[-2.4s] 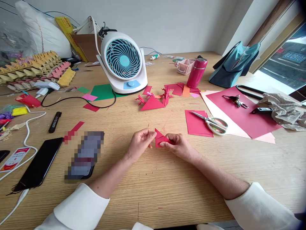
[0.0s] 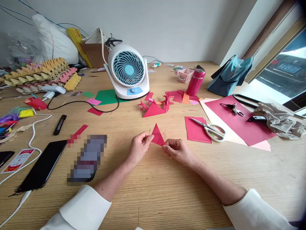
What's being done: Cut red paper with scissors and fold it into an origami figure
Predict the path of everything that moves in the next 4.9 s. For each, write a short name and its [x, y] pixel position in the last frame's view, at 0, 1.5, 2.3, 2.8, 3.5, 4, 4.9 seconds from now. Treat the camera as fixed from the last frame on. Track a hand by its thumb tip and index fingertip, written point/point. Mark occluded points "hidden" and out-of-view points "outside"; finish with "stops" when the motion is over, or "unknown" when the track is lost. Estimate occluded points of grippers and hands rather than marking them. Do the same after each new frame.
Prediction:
small folded red paper triangle: [157, 136] [145, 134] [161, 118] [167, 111] [166, 114] stops
large folded red paper triangle: [154, 111] [159, 119] [193, 128] [195, 130] [171, 127] [165, 128] [169, 136]
left hand: [154, 136]/[150, 143] [144, 136]/[148, 132] [160, 123]/[164, 120] [167, 118]/[169, 115] [161, 128]/[159, 126] [159, 132]/[160, 131] [160, 141]/[164, 139]
right hand: [162, 145]/[165, 152] [162, 120]/[165, 120] [196, 133]/[198, 138] [197, 135]/[205, 141] [174, 135]/[172, 134] [174, 138]/[170, 137] [180, 135]/[180, 128]

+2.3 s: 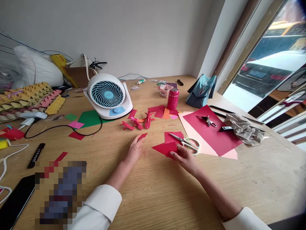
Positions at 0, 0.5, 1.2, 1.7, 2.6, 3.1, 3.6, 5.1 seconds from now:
small folded red paper triangle: [142, 136] [148, 129] [147, 132] stops
large folded red paper triangle: [166, 149] [167, 150] [145, 151] [141, 151] [143, 160] [144, 166] stops
left hand: [141, 142]/[146, 138] [147, 137]/[149, 133] [137, 151]/[137, 148] [136, 154]/[138, 153] [139, 163]/[141, 161] [145, 168]/[143, 165] [146, 165]/[142, 167] [142, 164]/[140, 168]
right hand: [170, 152]/[173, 156] [172, 153]/[180, 158] [149, 157]/[149, 155] [151, 158]/[147, 159] [155, 157]/[155, 149] [156, 162]/[152, 162] [156, 162]/[153, 162] [156, 160]/[159, 165]

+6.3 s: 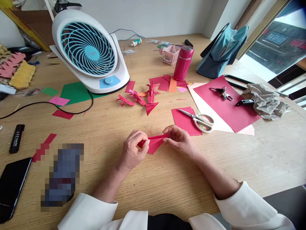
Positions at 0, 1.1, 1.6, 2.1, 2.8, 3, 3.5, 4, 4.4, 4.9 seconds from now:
large folded red paper triangle: [154, 142] [157, 151] [156, 149] [155, 145] [156, 144] [157, 143] [157, 142] [155, 143] [156, 147] [156, 150]
left hand: [147, 140]/[146, 146] [150, 149]/[148, 153] [148, 147]/[146, 152] [147, 142]/[146, 148] stops
right hand: [164, 140]/[164, 135] [173, 149]/[170, 153] [173, 149]/[169, 152] [162, 141]/[163, 141] [164, 136]/[165, 138] [165, 135]/[166, 136] [167, 133]/[166, 137] [166, 133]/[167, 136] [168, 140]/[168, 141] [171, 144]/[167, 147]

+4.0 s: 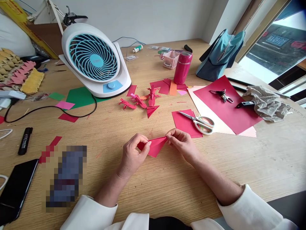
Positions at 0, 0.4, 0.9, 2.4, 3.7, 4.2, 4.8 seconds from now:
large folded red paper triangle: [156, 145] [157, 149] [157, 152] stops
left hand: [149, 143]/[147, 146] [149, 143]/[148, 147] [149, 145]/[148, 148] [149, 162]/[156, 150] [150, 165]/[158, 150] [151, 165]/[158, 151] [153, 166]/[152, 152]
right hand: [167, 135]/[167, 138] [169, 142]/[168, 143] [172, 146]/[168, 149] [172, 152]/[163, 151] [169, 157]/[160, 147] [170, 157]/[160, 146] [173, 158]/[162, 149]

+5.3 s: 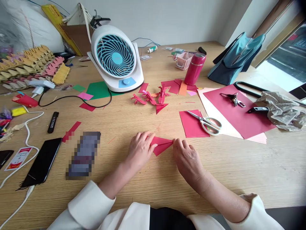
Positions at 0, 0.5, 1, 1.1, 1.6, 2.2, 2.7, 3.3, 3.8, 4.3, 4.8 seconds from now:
large folded red paper triangle: [161, 145] [161, 144] [155, 133] [157, 136] [162, 140] [155, 133] [158, 130] [161, 129] [159, 133] [162, 137] [163, 135]
left hand: [154, 145]/[154, 138] [157, 141]/[158, 136] [158, 131]/[157, 132] [159, 134]/[158, 135] [160, 135]/[155, 139] [157, 133]/[157, 132] [155, 130]/[154, 125] [151, 128]/[157, 134] [156, 130]/[155, 133] [159, 134]/[157, 124] [159, 134]/[160, 134]
right hand: [181, 152]/[175, 150] [166, 142]/[166, 144] [159, 134]/[163, 138] [160, 134]/[162, 138] [162, 132]/[166, 136] [159, 137]/[163, 140] [169, 134]/[167, 135] [168, 137]/[164, 136] [168, 139]/[159, 136] [164, 134]/[165, 137] [165, 133]/[167, 138]

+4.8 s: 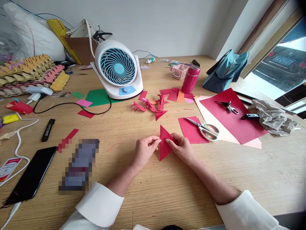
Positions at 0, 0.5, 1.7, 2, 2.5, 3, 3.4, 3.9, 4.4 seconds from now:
large folded red paper triangle: [164, 142] [165, 142] [165, 143] [168, 145] [169, 146] [168, 144] [167, 145] [166, 150] [160, 140]
left hand: [161, 141]/[162, 141] [162, 141]/[162, 142] [161, 141]/[161, 144] [161, 144]/[163, 145] [160, 145]/[165, 144] [159, 143]/[162, 144] [159, 143]/[162, 145] [161, 138]/[161, 143] [157, 136]/[156, 137]
right hand: [166, 139]/[168, 145] [165, 141]/[167, 143] [166, 141]/[169, 144] [166, 145]/[167, 146] [168, 147]/[168, 147] [169, 146]/[170, 147] [168, 146]/[169, 145] [171, 147]/[166, 149] [170, 138]/[168, 138]

